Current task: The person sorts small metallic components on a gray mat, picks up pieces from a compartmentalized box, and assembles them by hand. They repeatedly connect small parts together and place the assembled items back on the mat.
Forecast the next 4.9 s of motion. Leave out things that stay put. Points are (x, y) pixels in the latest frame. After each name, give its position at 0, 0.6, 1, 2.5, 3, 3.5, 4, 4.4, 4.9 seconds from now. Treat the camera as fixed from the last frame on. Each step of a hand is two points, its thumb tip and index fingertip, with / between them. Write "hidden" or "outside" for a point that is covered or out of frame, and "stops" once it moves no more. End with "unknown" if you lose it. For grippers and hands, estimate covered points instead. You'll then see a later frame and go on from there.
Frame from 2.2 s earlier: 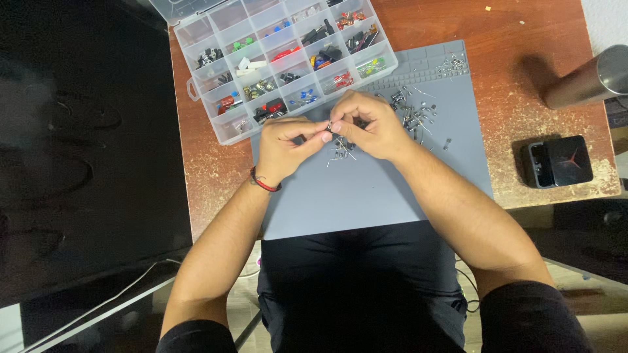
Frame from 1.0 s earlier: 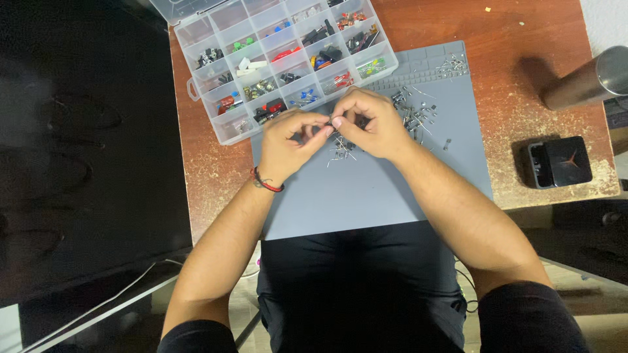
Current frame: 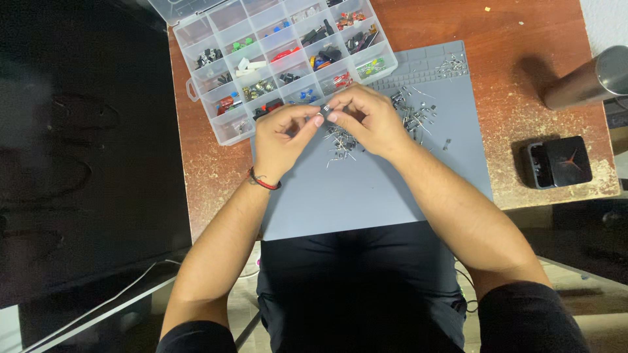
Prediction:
small black component with short metal pins: (325, 111) (327, 117) (335, 125) (323, 118) (187, 61) hidden hidden hidden hidden
left hand: (318, 117)/(319, 110) (325, 123)/(323, 116) (330, 128)/(335, 122) (318, 121)/(323, 119) (183, 65)/(188, 64) (194, 66)/(193, 52) (264, 106)/(276, 97) (342, 134)/(339, 128) (353, 121)/(354, 112)
right hand: (329, 111)/(330, 106) (331, 116)/(330, 113) (335, 113)/(332, 109) (330, 117)/(328, 110) (334, 114)/(333, 110) (334, 113)/(334, 110) (376, 71)/(371, 82) (416, 49)/(404, 70) (432, 46)/(416, 69)

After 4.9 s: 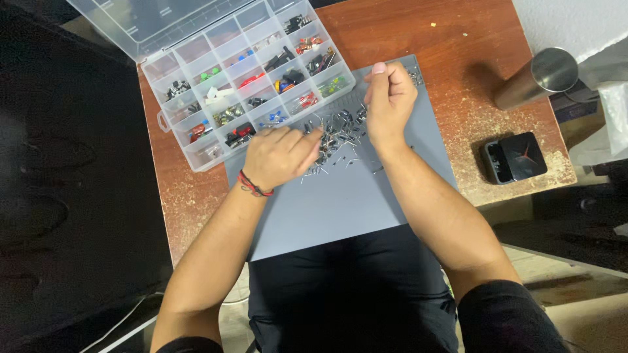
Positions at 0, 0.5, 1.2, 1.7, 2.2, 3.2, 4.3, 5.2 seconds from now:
left hand: (319, 138)/(318, 130) (299, 126)/(296, 125) (292, 125)/(292, 137) (304, 129)/(299, 122) (302, 122)/(297, 121) (305, 125)/(300, 118) (305, 122)/(304, 110) (300, 121)/(302, 118)
right hand: (381, 64)/(370, 85) (360, 75)/(354, 96) (358, 76)/(353, 97) (355, 77)/(349, 94) (353, 77)/(346, 96) (308, 120)/(311, 107) (311, 116)/(312, 111) (307, 121)/(309, 112)

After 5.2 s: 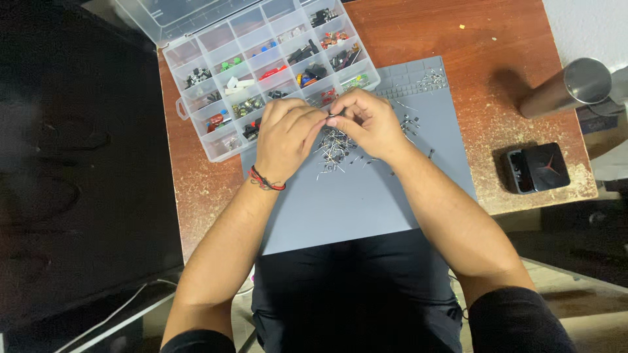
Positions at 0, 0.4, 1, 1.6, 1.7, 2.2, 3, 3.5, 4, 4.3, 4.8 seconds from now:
small black component with wire leads: (331, 116) (328, 112) (329, 118) (315, 107) (312, 106) (303, 100) (307, 102) (296, 82) outside hidden hidden
left hand: (324, 118)/(326, 114) (324, 117)/(325, 106) (323, 118)/(328, 117) (314, 109)/(311, 107) (311, 110)/(310, 106) (303, 104)/(297, 103) (306, 106)/(301, 104) (296, 90)/(292, 85) outside/(295, 7) (289, 18)/(308, 9) (350, 108)/(373, 91)
right hand: (330, 118)/(332, 109) (335, 110)/(336, 103) (327, 122)/(332, 114) (364, 81)/(366, 80) (363, 84)/(370, 65) (349, 105)/(363, 92) (346, 104)/(361, 93) (360, 79)/(369, 78) (372, 73)/(376, 74) (391, 67)/(384, 70) (436, 52)/(420, 53)

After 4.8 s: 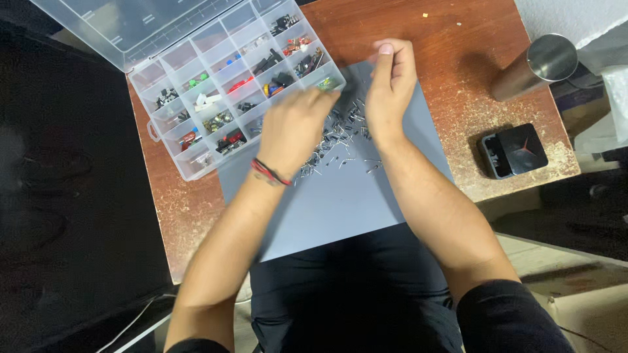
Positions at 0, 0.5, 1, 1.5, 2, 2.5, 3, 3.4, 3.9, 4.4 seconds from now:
small black component with wire leads: hidden hidden hidden hidden (345, 111) (317, 95) (312, 93) (308, 94) (310, 95) (316, 91)
left hand: (316, 111)/(336, 92) (331, 124)/(345, 111) (328, 120)/(336, 118) (323, 123)/(328, 129) (329, 121)/(338, 108) (307, 100)/(313, 91) (306, 98)/(309, 81) (309, 98)/(298, 79) (312, 98)/(307, 86) (312, 97)/(312, 88)
right hand: (389, 48)/(375, 50) (399, 46)/(385, 49) (396, 46)/(383, 49) (394, 47)/(381, 51) (370, 55)/(360, 61) (315, 100)/(317, 90) (320, 95)/(316, 87) (313, 100)/(307, 91) (313, 98)/(309, 90) (318, 94)/(318, 84)

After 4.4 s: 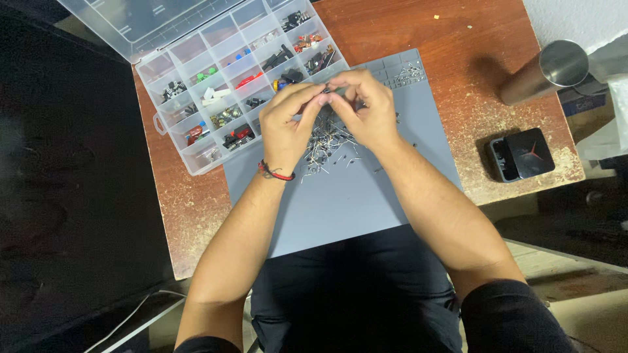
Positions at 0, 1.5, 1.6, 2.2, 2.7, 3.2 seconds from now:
left hand: (324, 95)/(325, 85) (263, 15)/(272, 16) (257, 24)/(274, 19) (356, 125)/(357, 123) (346, 118)/(345, 125) (355, 113)/(354, 121)
right hand: (330, 92)/(330, 81) (387, 59)/(386, 42) (392, 63)/(401, 37) (416, 61)/(434, 32) stops

